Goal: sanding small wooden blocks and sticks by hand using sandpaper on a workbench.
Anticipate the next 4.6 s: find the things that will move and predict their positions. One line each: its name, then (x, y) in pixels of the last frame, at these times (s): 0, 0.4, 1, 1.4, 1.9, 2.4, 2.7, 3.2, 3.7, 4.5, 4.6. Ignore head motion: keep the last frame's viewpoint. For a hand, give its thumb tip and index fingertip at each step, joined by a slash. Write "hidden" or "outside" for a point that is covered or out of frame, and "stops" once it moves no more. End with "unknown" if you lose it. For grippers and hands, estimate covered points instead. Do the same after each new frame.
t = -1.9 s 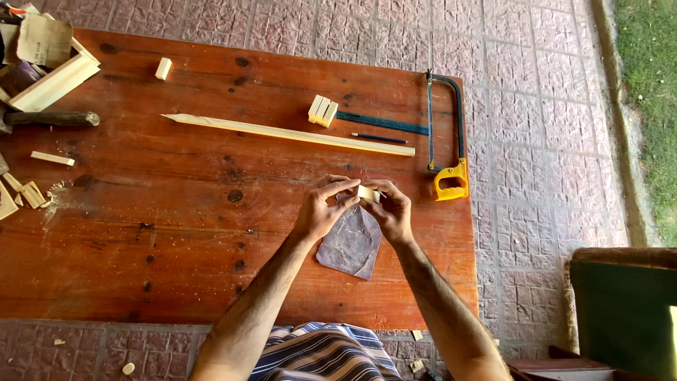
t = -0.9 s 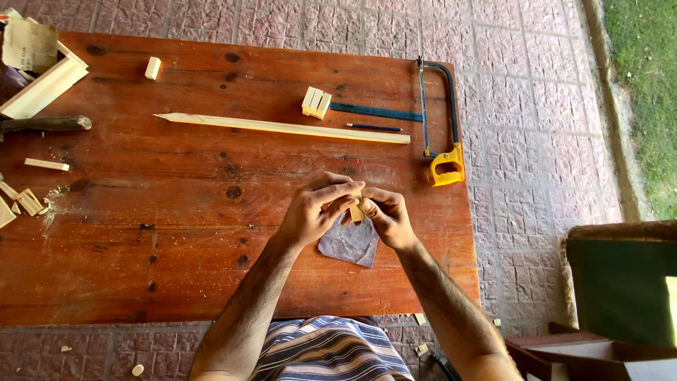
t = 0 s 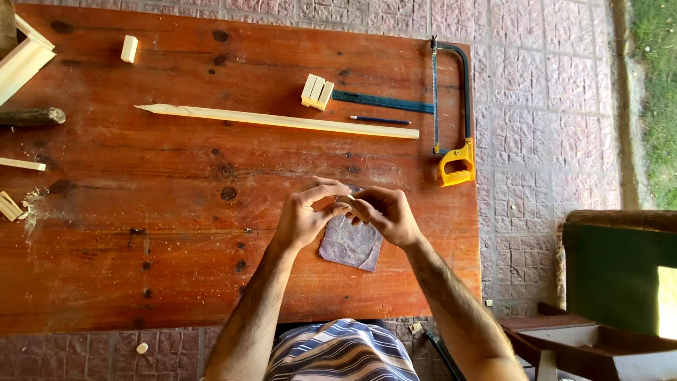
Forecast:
small wooden block: (348, 200) (340, 154) (329, 80) (325, 82) (324, 81) (329, 76) (323, 80) stops
left hand: (350, 206)/(350, 194) (335, 154)/(331, 143) (309, 117)/(301, 87) (310, 110)/(307, 87) (311, 109)/(308, 87) (320, 106)/(308, 77) (328, 109)/(309, 79) (328, 110)/(306, 82) (326, 111)/(305, 88) stops
right hand: (352, 203)/(345, 204) (352, 163)/(349, 147) (333, 90)/(336, 81) (331, 90)/(336, 81) (328, 90)/(334, 80) (333, 84)/(339, 75) (325, 88)/(332, 78) (326, 88)/(333, 80) (326, 89)/(333, 82) (325, 92)/(329, 74) (323, 90)/(324, 70)

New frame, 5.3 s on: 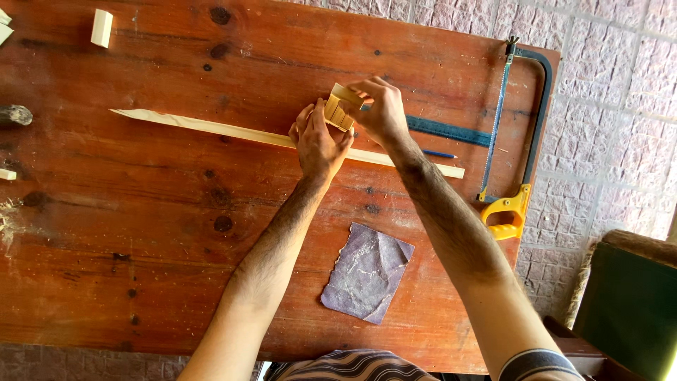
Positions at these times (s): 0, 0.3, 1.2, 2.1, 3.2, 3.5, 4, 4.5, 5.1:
long pointed wooden stick: (287, 142) (287, 142) (267, 229) (260, 243) (242, 227) (240, 225) (261, 188) (279, 135) (282, 135)
purple sandpaper sheet: (367, 273) (367, 273) (367, 273) (367, 273) (377, 275) (399, 269) (402, 239) (383, 213) (382, 218)
left hand: (349, 133)/(322, 100) (324, 141)/(297, 112) (286, 238)/(288, 229) (335, 267)/(340, 253) (328, 248)/(331, 239) (331, 244)/(333, 233) (353, 202)/(358, 196) (370, 152)/(377, 143) (376, 163)/(379, 147)
right hand: (340, 104)/(347, 85) (401, 133)/(400, 125) (399, 263)/(406, 251) (403, 287)/(408, 274) (388, 301)/(412, 269) (410, 289)/(427, 261) (411, 255)/(429, 232) (393, 230)/(412, 207) (399, 222)/(429, 198)

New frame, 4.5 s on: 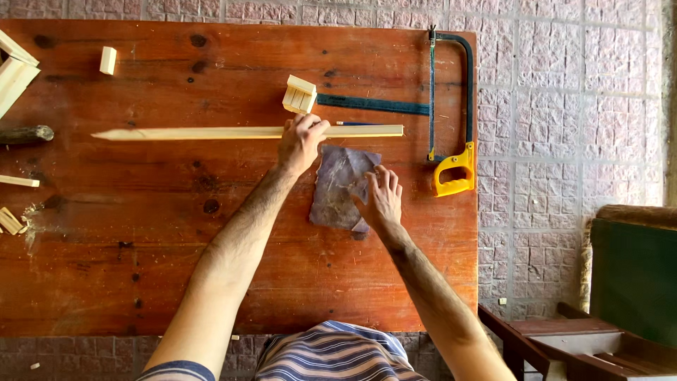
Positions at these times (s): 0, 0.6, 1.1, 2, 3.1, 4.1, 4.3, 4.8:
small wooden block: (301, 84) (301, 84) (301, 84) (301, 84) (259, 94) (251, 102) stops
purple sandpaper sheet: (345, 188) (345, 194) (339, 205) (219, 106) (228, 86) stops
left hand: (324, 136)/(328, 127) (333, 146)/(332, 132) (324, 196)/(310, 182) (200, 124)/(195, 120) (236, 115)/(224, 80) (239, 125)/(229, 78) stops
right hand: (353, 200)/(366, 177) (359, 193)/(380, 168) (345, 191)/(366, 172) (247, 127)/(253, 114) (249, 96)/(245, 81) (244, 103)/(247, 98) (243, 107)/(245, 99) (245, 108)/(246, 103)

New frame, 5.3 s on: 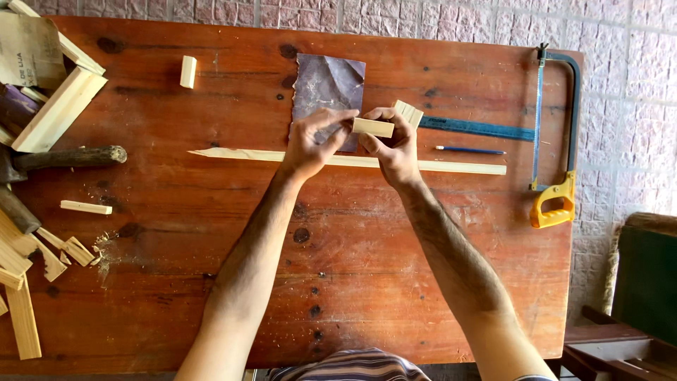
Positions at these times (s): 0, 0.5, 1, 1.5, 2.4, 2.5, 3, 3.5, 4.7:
small wooden block: (373, 128) (406, 152) (418, 121) (413, 109) stops
left hand: (349, 127)/(358, 111) (386, 128)/(387, 140) (399, 107)/(401, 107) (380, 121)/(400, 98) (374, 136)/(383, 116) (372, 139)/(380, 119) (361, 214)/(372, 205) (374, 257)/(374, 243) (404, 300)/(392, 270)
right hand: (360, 134)/(368, 119) (388, 161)/(395, 142) (421, 135)/(428, 118) (423, 123)/(426, 109) (417, 126)/(425, 109) (426, 126)/(435, 109) (446, 221)/(444, 215) (459, 267)/(465, 254) (450, 304)/(473, 267)

